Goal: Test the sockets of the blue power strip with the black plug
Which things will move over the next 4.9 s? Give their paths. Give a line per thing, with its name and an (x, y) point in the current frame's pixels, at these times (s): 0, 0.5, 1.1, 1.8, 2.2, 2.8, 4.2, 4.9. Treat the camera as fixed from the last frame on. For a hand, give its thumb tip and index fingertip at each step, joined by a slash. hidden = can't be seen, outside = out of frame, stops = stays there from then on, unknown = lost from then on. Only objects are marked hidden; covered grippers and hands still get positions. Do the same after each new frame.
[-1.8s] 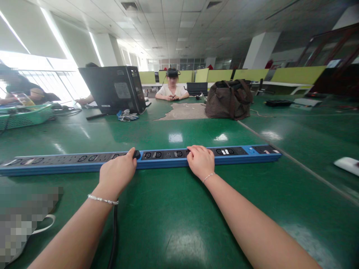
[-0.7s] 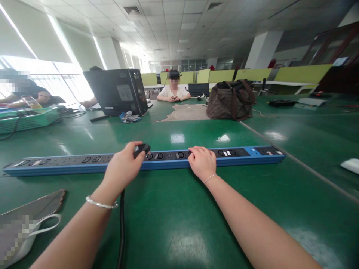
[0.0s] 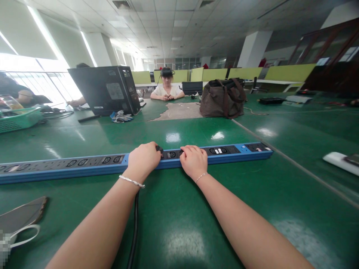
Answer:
black plug with power cord: (159, 151) (162, 153) (162, 154) (161, 154) (159, 156) (160, 157) (161, 156) (176, 139)
left hand: (159, 151)/(156, 150) (160, 150)/(159, 153) (160, 155)/(160, 156) (154, 154)/(158, 149) (154, 163)/(151, 151) (155, 163)/(151, 152) stops
right hand: (184, 152)/(180, 149) (184, 152)/(180, 150) (184, 152)/(180, 150) (184, 152)/(180, 148) (159, 167)/(155, 153) (158, 165)/(155, 156) (165, 157)/(157, 153) (180, 142)/(179, 135)

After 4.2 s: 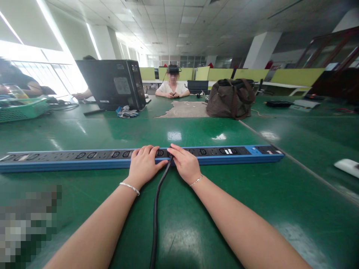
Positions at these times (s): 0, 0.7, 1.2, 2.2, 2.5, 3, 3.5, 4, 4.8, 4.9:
black plug with power cord: (171, 153) (187, 137) (214, 146) (214, 150) (213, 150) (215, 152) (214, 150) (215, 150) (217, 148) (223, 143)
right hand: (175, 155)/(167, 150) (192, 140)/(190, 133) (219, 148)/(213, 144) (219, 151)/(212, 149) (219, 156)/(211, 152) (217, 156)/(211, 151) (215, 153)/(211, 146) (215, 154)/(213, 145) (220, 150)/(220, 140) (227, 146)/(228, 138)

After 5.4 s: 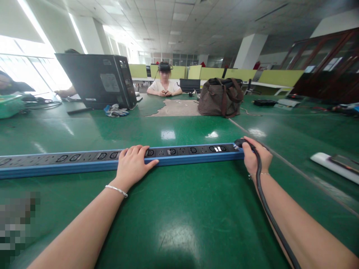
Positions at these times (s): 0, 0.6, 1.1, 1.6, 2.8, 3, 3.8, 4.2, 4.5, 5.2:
black plug with power cord: (240, 143) (235, 144) (234, 145) (234, 146) (234, 146) (248, 138) (244, 143) (243, 145) stops
right hand: (245, 144)/(244, 138) (240, 144)/(240, 138) (237, 145)/(236, 139) (236, 148)/(235, 141) (236, 149)/(236, 141) (250, 144)/(250, 136) (249, 145)/(247, 139) (246, 147)/(245, 141) stops

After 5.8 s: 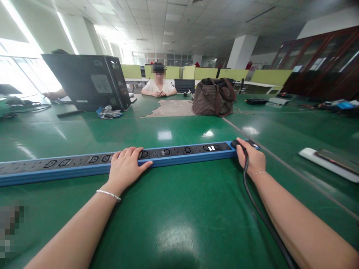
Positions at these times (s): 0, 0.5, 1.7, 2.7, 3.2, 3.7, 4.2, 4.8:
black plug with power cord: (235, 143) (246, 140) (228, 143) (226, 145) (227, 145) (227, 145) (238, 139) (201, 145)
right hand: (238, 147)/(239, 139) (253, 143)/(254, 136) (233, 144)/(231, 139) (229, 146)/(228, 140) (229, 147)/(228, 140) (229, 147)/(228, 140) (247, 140)/(244, 135) (204, 146)/(202, 139)

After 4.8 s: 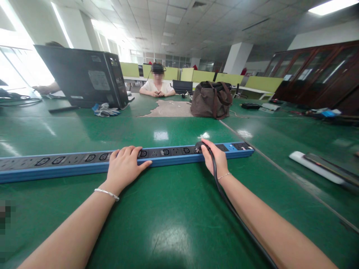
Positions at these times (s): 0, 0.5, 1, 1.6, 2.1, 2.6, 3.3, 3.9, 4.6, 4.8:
black plug with power cord: (200, 146) (198, 146) (196, 149) (198, 149) (198, 148) (197, 148) (202, 142) (158, 148) (153, 150) (152, 151)
right hand: (202, 147)/(200, 140) (200, 146)/(198, 142) (198, 151)/(194, 144) (198, 151)/(194, 143) (198, 152)/(196, 143) (199, 150)/(196, 143) (206, 145)/(205, 139) (161, 149)/(159, 142) (155, 151)/(154, 143) (153, 152)/(153, 143)

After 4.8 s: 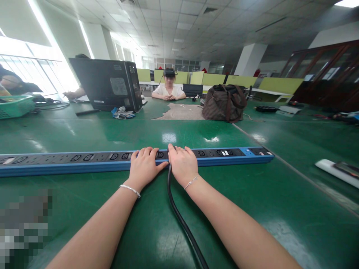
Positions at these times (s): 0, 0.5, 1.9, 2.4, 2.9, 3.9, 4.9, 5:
left hand: (165, 161)/(159, 150) (166, 161)/(159, 150) (166, 162)/(159, 150) (165, 161)/(159, 150) (165, 161)/(159, 150) (170, 155)/(174, 150) stops
right hand: (171, 153)/(169, 145) (175, 151)/(174, 144) (176, 152)/(176, 144) (171, 158)/(169, 147) (170, 160)/(169, 148) (183, 166)/(180, 152) unknown

